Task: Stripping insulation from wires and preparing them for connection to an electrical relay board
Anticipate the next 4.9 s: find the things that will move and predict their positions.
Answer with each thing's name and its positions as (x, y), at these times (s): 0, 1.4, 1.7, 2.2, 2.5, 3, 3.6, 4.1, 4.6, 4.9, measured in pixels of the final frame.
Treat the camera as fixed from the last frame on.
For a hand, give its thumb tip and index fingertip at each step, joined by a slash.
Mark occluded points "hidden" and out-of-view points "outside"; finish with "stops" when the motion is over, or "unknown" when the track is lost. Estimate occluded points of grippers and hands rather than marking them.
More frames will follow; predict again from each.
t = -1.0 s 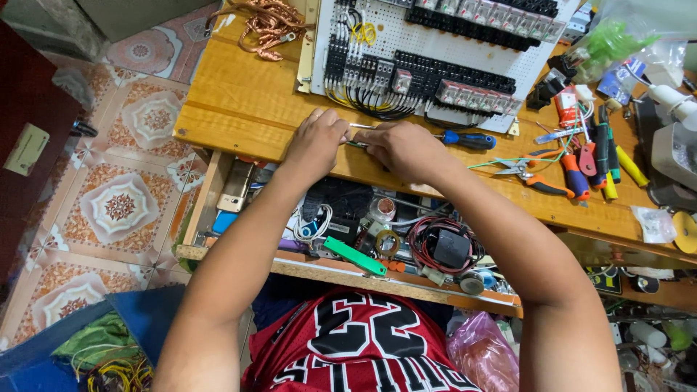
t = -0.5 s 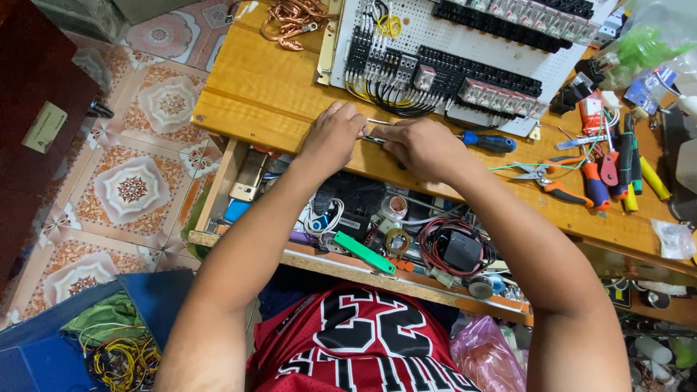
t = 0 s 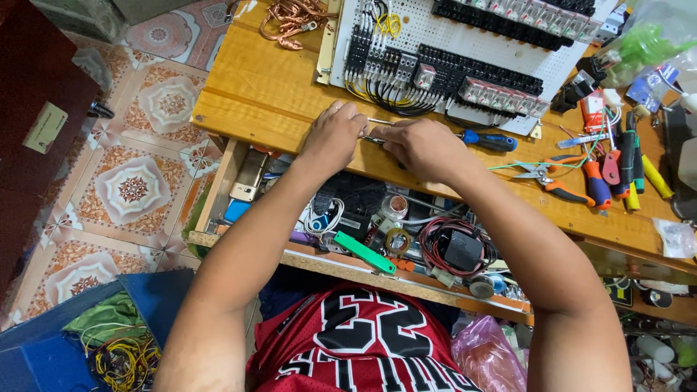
thin green wire: (497, 167) (479, 167) (484, 168) (488, 169) stops

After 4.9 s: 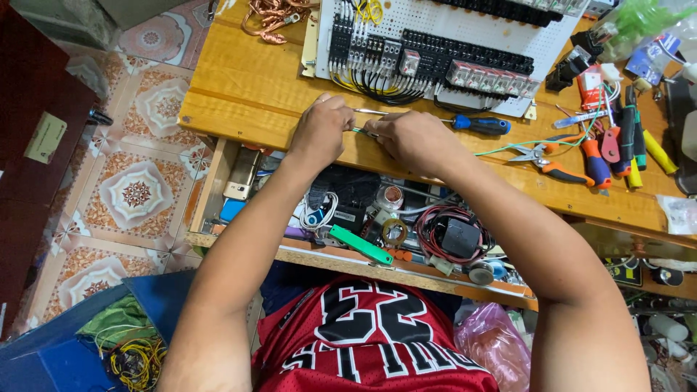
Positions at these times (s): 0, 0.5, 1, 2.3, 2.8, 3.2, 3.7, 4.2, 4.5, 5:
thin green wire: (484, 152) (483, 153) (486, 152) (483, 153) (491, 153) (489, 153) (496, 154) stops
small metal wire cutter: (368, 134) hidden hidden hidden hidden hidden (380, 135) stops
left hand: (336, 129)/(345, 133) (345, 125)/(348, 131) (343, 123)/(347, 130) (353, 122)/(351, 127) stops
right hand: (380, 138)/(377, 137) (386, 141)/(378, 138) (385, 143)/(376, 135) (388, 140)/(379, 136) (391, 142)/(381, 135) (391, 139)/(381, 135) (390, 138)/(385, 135) (390, 139)/(386, 135) (392, 141)/(384, 136) (395, 143)/(391, 140)

